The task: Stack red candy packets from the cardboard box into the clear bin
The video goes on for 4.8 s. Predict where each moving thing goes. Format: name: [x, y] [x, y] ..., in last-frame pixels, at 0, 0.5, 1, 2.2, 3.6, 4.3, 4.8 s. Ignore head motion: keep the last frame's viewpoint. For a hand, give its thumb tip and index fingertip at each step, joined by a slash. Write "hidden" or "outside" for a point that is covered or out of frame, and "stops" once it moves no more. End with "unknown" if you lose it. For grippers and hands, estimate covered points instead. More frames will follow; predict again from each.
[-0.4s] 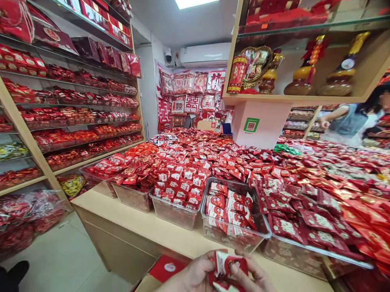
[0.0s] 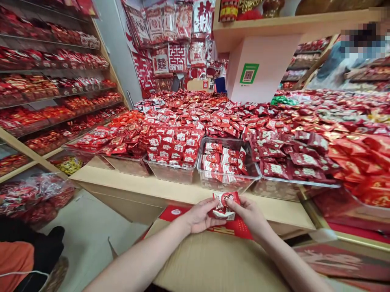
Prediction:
bunch of red and white candy packets: [225, 205] [222, 206] [219, 202] [221, 212] [218, 211] [222, 213] [221, 215]
left hand: [218, 199]/[226, 200] [218, 199]/[225, 203] [215, 194]/[223, 199] [217, 200]/[224, 203] [213, 197]/[222, 201] [221, 205]/[222, 198] [223, 206]/[225, 210]
right hand: [230, 199]/[225, 199] [230, 196]/[227, 201] [227, 204]/[225, 199] [233, 149]/[230, 151] [229, 150]/[228, 150] [230, 218]/[230, 221] [229, 217]/[232, 221]

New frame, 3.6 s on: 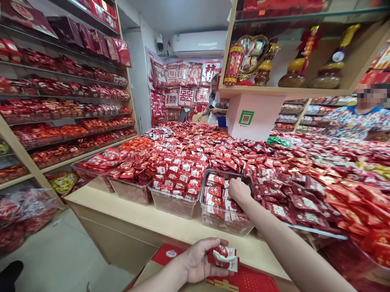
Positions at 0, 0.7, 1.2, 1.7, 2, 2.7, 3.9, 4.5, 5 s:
bunch of red and white candy packets: [224, 257] [227, 261] [227, 262] [228, 261] [227, 247] [236, 258] [227, 250] [232, 261] [231, 261]
left hand: [218, 238]/[227, 244] [227, 250]/[227, 240] [229, 250]/[231, 257] [225, 247]/[229, 252] [228, 250]/[226, 236] [235, 257]/[236, 266] [230, 253]/[230, 258] [234, 265]/[233, 266] [234, 267]/[232, 266]
right hand: [233, 185]/[232, 184] [237, 269]/[236, 273] [236, 267]/[239, 274] [239, 269]/[236, 265] [244, 257]/[244, 240] [241, 257]/[241, 258] [212, 191]/[210, 185] [214, 188]/[216, 188] [212, 189]/[216, 187]

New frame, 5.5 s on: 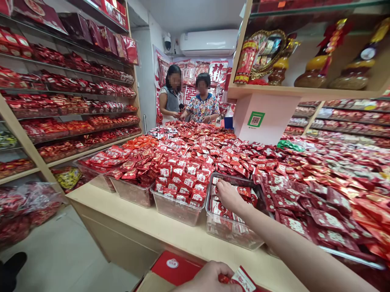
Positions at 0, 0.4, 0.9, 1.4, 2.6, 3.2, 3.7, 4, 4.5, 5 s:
bunch of red and white candy packets: [240, 281] [240, 281] [238, 278] [241, 282] [240, 283] [241, 283] [241, 283] [242, 283] [241, 283] [235, 263]
left hand: outside/[238, 285] outside/[237, 287] [242, 286]/[239, 283] [245, 290]/[241, 286] [245, 291]/[241, 287] [246, 291]/[243, 287] [245, 291]/[242, 287] outside/[243, 288] [245, 291]/[242, 287] [238, 266]/[238, 264]
right hand: [220, 192]/[216, 189] [218, 195]/[216, 186] [216, 193]/[218, 185] [220, 199]/[223, 203] unknown

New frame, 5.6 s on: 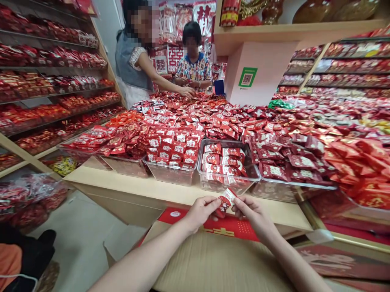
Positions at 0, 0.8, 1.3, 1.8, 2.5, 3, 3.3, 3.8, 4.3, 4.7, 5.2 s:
bunch of red and white candy packets: [225, 204] [220, 210] [219, 210] [219, 210] [220, 212] [220, 214] [217, 204] [214, 207] [214, 204] [223, 213] [222, 216]
red and white candy packet: hidden [241, 165] [226, 155] [224, 154] [227, 158] stops
red and white candy packet: hidden hidden hidden hidden hidden hidden [230, 209] [223, 217] [222, 219] [247, 162] [241, 160]
left hand: [221, 200]/[226, 206] [219, 199]/[224, 206] [222, 205]/[223, 207] [225, 210]/[225, 210] [226, 212]/[226, 212] [227, 212]/[227, 212] [223, 209]/[228, 209] [222, 203]/[224, 213] [223, 207]/[222, 217] [221, 206]/[226, 211] [226, 216]/[228, 215]
right hand: [236, 200]/[235, 208] [241, 170]/[238, 168] [230, 159]/[226, 160] [228, 157]/[226, 159] [238, 162]/[239, 161] [248, 153]/[244, 151] [232, 193]/[230, 194] [225, 215]/[229, 216] [226, 217]/[228, 221] [250, 168]/[251, 166] [244, 164]/[242, 165]

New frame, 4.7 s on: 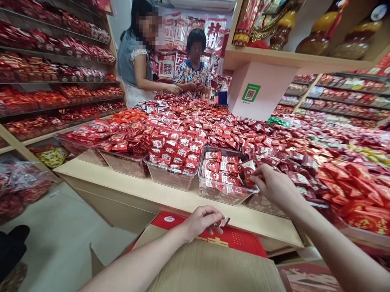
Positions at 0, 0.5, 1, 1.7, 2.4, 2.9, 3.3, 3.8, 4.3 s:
bunch of red and white candy packets: [222, 221] [221, 224] [218, 221] [217, 219] [212, 216] [212, 217] [214, 213] [219, 213] [214, 213]
left hand: [221, 214]/[224, 220] [225, 224]/[226, 225] [225, 224]/[225, 220] [220, 214]/[218, 211] [216, 217]/[211, 209] [218, 222]/[211, 210] [217, 214]/[212, 202] [222, 217]/[219, 203] [223, 216]/[215, 203]
right hand: [251, 179]/[252, 177] [245, 174]/[242, 175] [243, 173]/[240, 176] [241, 171]/[237, 176] [240, 171]/[235, 175] [238, 170]/[234, 174] [236, 172]/[237, 174] [227, 215]/[224, 215] [225, 217]/[224, 219]

